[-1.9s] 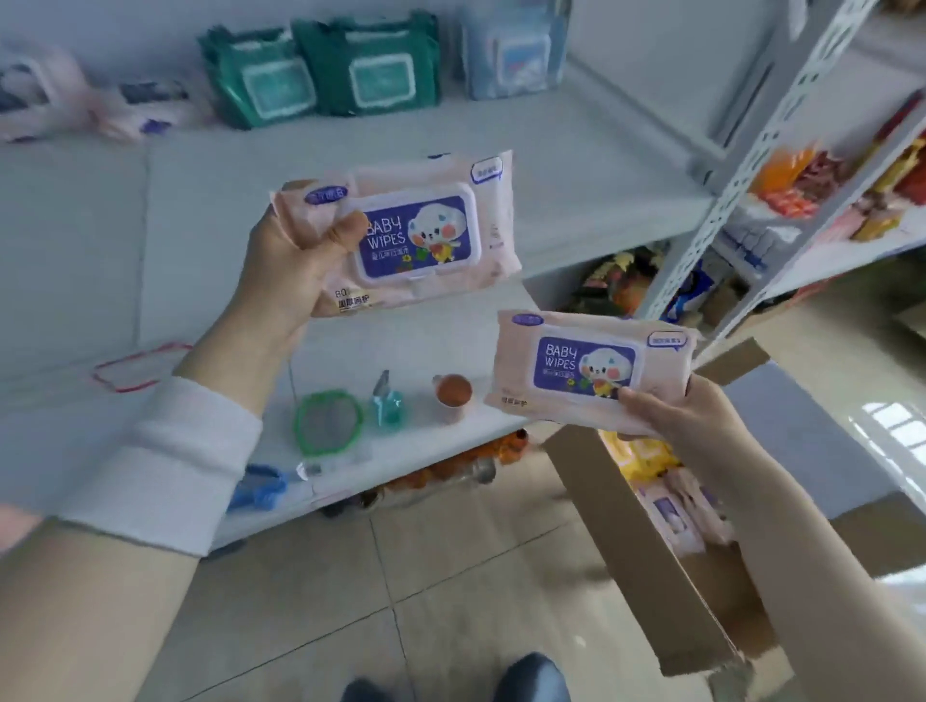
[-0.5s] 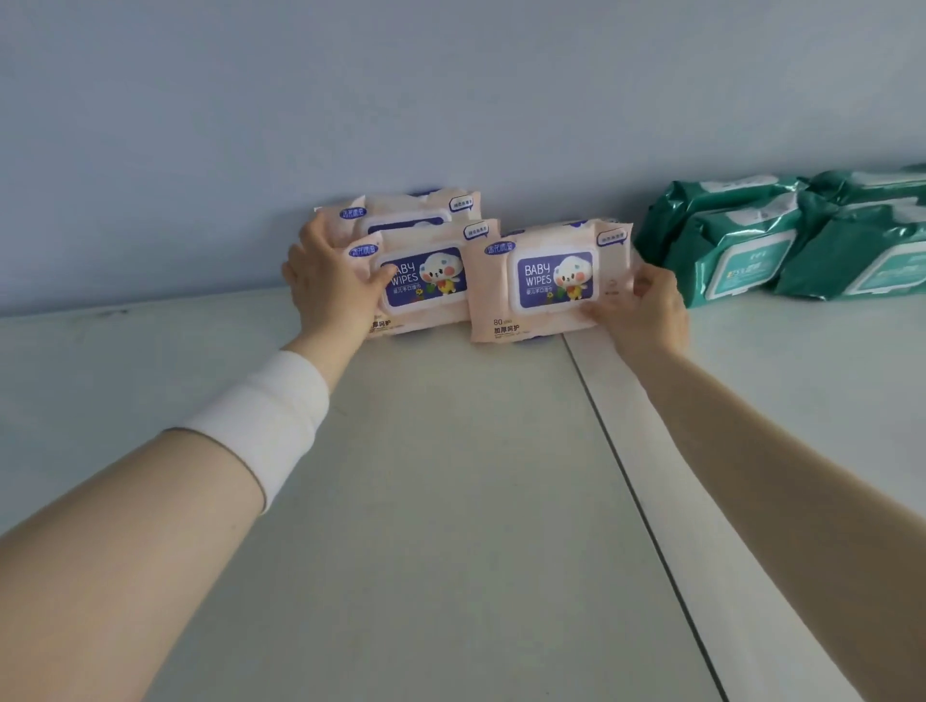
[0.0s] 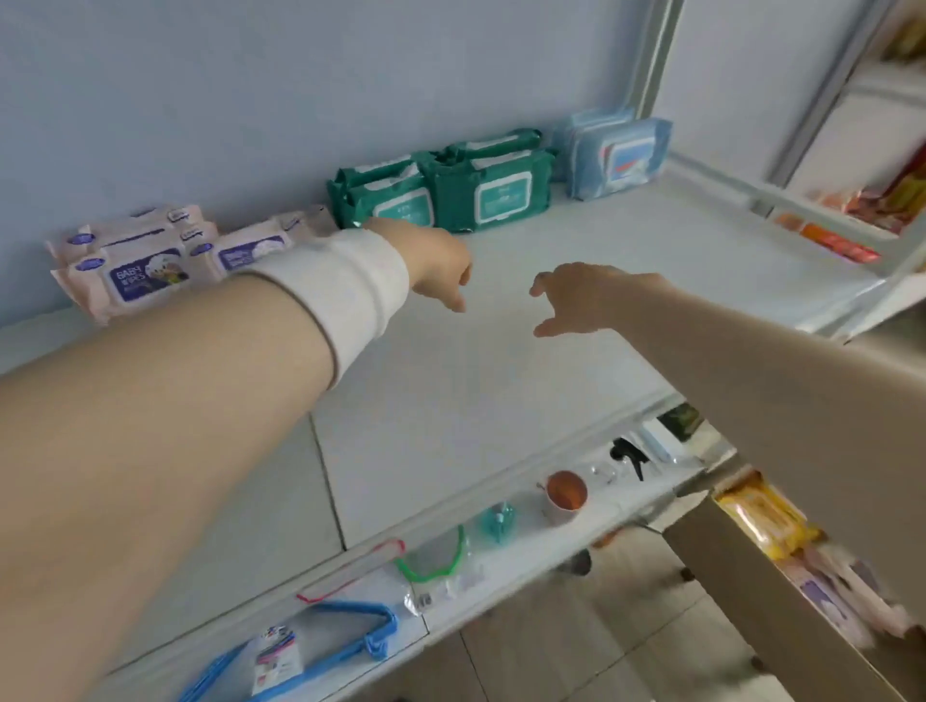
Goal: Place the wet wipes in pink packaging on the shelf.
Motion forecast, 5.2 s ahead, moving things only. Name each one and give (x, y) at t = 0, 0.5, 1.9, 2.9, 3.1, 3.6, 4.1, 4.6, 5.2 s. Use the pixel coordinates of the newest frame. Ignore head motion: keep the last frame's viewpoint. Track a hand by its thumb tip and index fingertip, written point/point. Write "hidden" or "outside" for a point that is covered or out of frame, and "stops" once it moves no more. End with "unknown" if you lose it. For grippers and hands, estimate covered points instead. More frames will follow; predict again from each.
pink baby wipes pack: (861, 582) (861, 582) (860, 586) (841, 545) (859, 506) (912, 339) (120, 395) (97, 342) (121, 319)
pink baby wipes pack: hidden outside (749, 622) (880, 687) outside outside (443, 337) (280, 283) (276, 276)
left hand: (463, 304)/(457, 276) outside/(920, 414) (844, 558)/(816, 544) (847, 539)/(824, 530) (859, 498)/(833, 484) (816, 315)/(820, 306) (74, 379)/(57, 382) (61, 343)/(51, 344) (118, 314)/(63, 266)
right hand: (528, 327)/(532, 286) outside (799, 599)/(800, 615) (910, 658)/(917, 667) outside outside (473, 344)/(464, 331) (285, 279)/(294, 261) (308, 286)/(355, 245)

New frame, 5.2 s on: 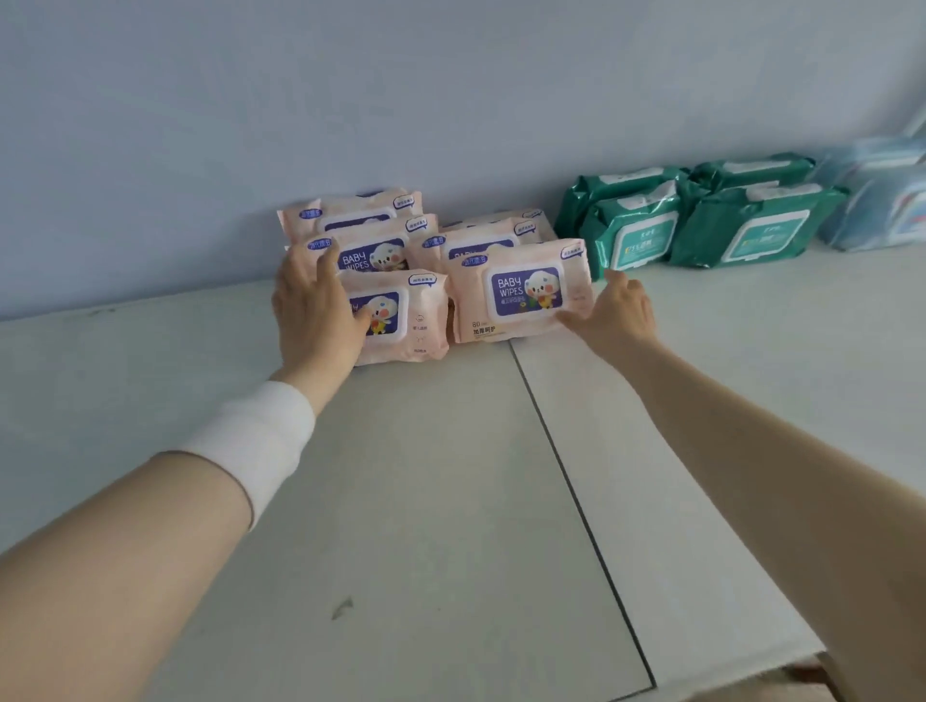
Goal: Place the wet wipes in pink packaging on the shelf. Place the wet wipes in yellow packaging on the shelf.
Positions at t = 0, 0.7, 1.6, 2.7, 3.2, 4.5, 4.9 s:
yellow baby wipes pack: outside outside outside outside outside outside (32, 326)
yellow baby wipes pack: outside outside outside outside outside (289, 415) (219, 293)
left hand: (366, 305)/(328, 245) outside outside/(920, 610) outside outside outside (2, 312)/(1, 293)
right hand: (555, 309)/(609, 271) outside outside outside outside (296, 433)/(303, 389) (215, 287)/(250, 256)

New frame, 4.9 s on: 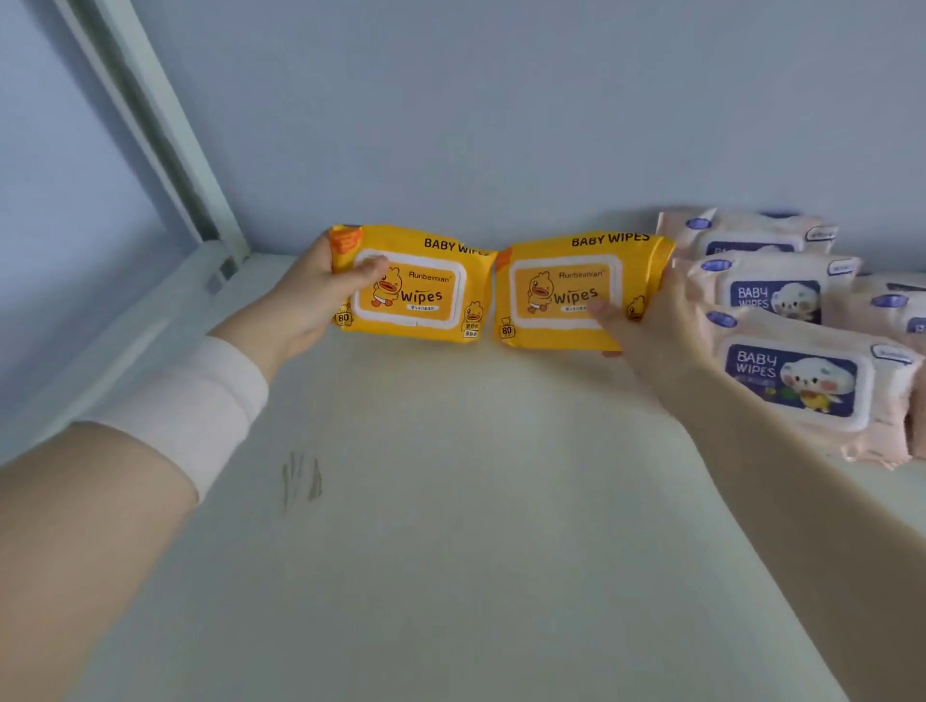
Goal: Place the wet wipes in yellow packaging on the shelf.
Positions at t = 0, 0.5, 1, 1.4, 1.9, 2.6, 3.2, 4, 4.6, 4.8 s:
yellow baby wipes pack: (412, 285) (444, 250) hidden hidden hidden hidden hidden hidden (441, 232) (441, 232)
yellow baby wipes pack: (579, 294) (575, 256) hidden hidden hidden hidden hidden hidden (578, 240) (578, 240)
left hand: (388, 263)/(394, 244) (428, 230)/(384, 201) outside unknown
right hand: (597, 291)/(634, 262) (591, 274)/(655, 218) outside unknown

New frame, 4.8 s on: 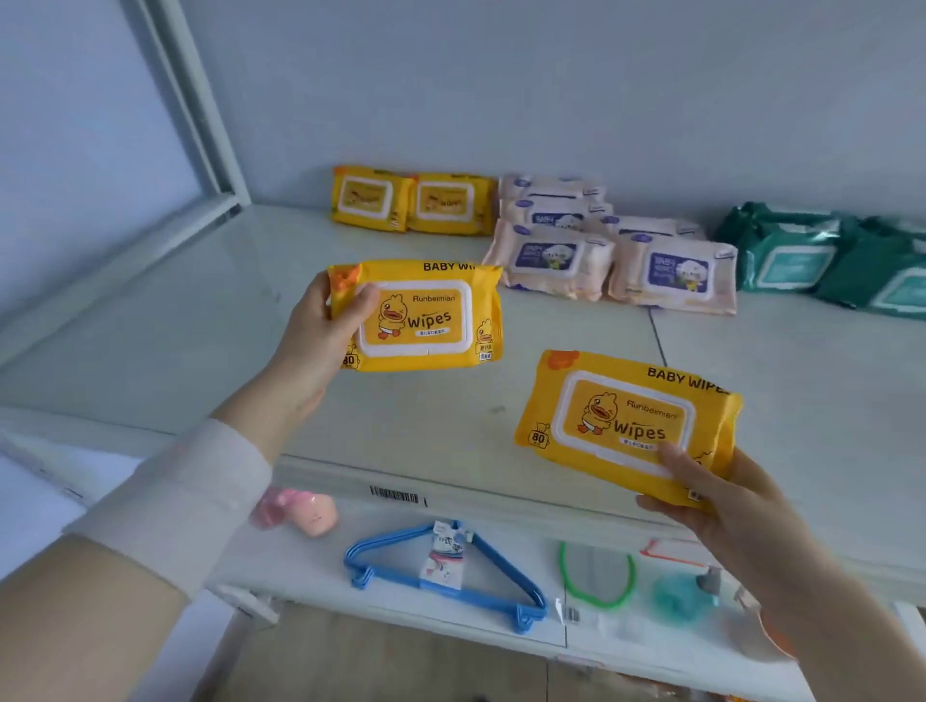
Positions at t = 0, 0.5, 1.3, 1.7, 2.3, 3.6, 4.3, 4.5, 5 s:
yellow baby wipes pack: (417, 316) (359, 246) (367, 211) stops
yellow baby wipes pack: (631, 426) (466, 242) (450, 219) stops
left hand: (375, 281)/(375, 277) (323, 211)/(321, 211) (407, 211)/(415, 185) (735, 390)/(720, 373) outside outside outside outside outside
right hand: (668, 452)/(650, 424) (461, 239)/(477, 219) (467, 237)/(479, 208) (818, 456)/(845, 418) outside outside outside outside outside

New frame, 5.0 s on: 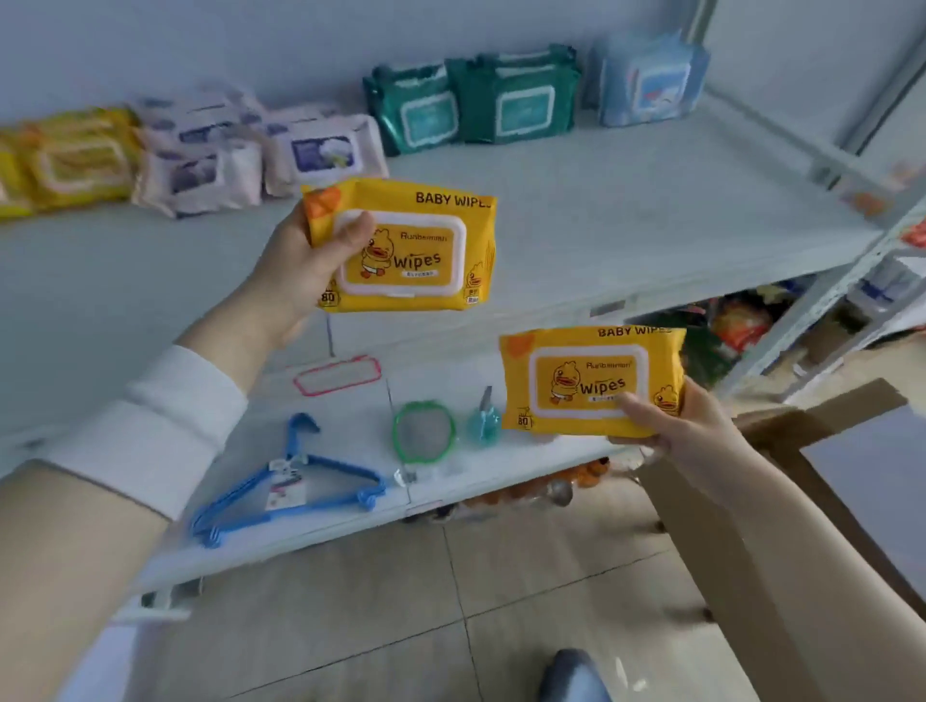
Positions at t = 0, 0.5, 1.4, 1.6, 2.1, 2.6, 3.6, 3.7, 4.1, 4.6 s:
yellow baby wipes pack: (402, 246) (46, 256) (4, 221) outside stops
yellow baby wipes pack: (593, 381) (233, 249) (138, 199) hidden hidden hidden hidden hidden hidden hidden
yellow baby wipes pack: hidden hidden hidden hidden (745, 499) (745, 499) (739, 498) (742, 495) (801, 458) (867, 396)
yellow baby wipes pack: hidden hidden hidden hidden hidden (817, 472) (686, 503) (684, 498) (807, 531) (891, 523)
left hand: (374, 217)/(378, 211) outside (28, 192)/(16, 166) (152, 191)/(157, 182) (732, 408)/(718, 389) (839, 480)/(824, 471) (746, 501)/(721, 473) (749, 500)/(728, 480) (794, 465)/(787, 446) (861, 382)/(842, 360)
right hand: (622, 399)/(616, 376) (206, 241)/(212, 227) (117, 195)/(137, 152) (217, 187)/(246, 165) (835, 482)/(882, 496) (910, 601)/(925, 619) (701, 492)/(705, 522) (703, 485)/(695, 502) (797, 532)/(800, 540) (915, 533)/(901, 523)

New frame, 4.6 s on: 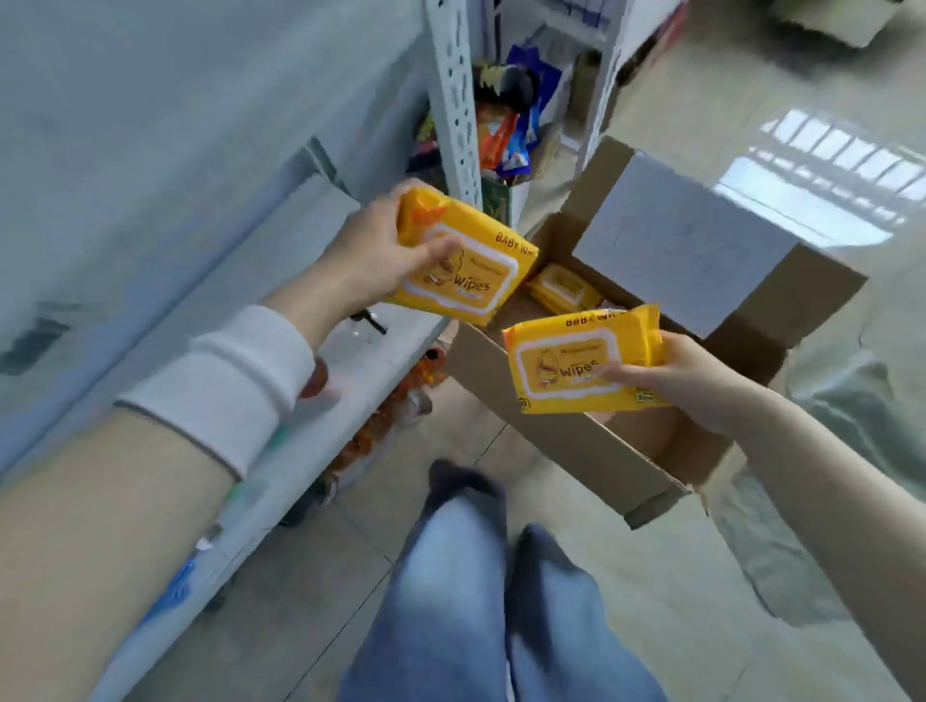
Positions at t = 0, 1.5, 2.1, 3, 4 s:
yellow baby wipes pack: (460, 258) outside outside hidden hidden
yellow baby wipes pack: (583, 360) outside hidden hidden hidden
left hand: (461, 233)/(443, 206) outside outside (516, 342)/(515, 319) (562, 274)/(544, 277)
right hand: (594, 371)/(590, 355) outside outside (685, 444)/(723, 446) (569, 293)/(586, 315)

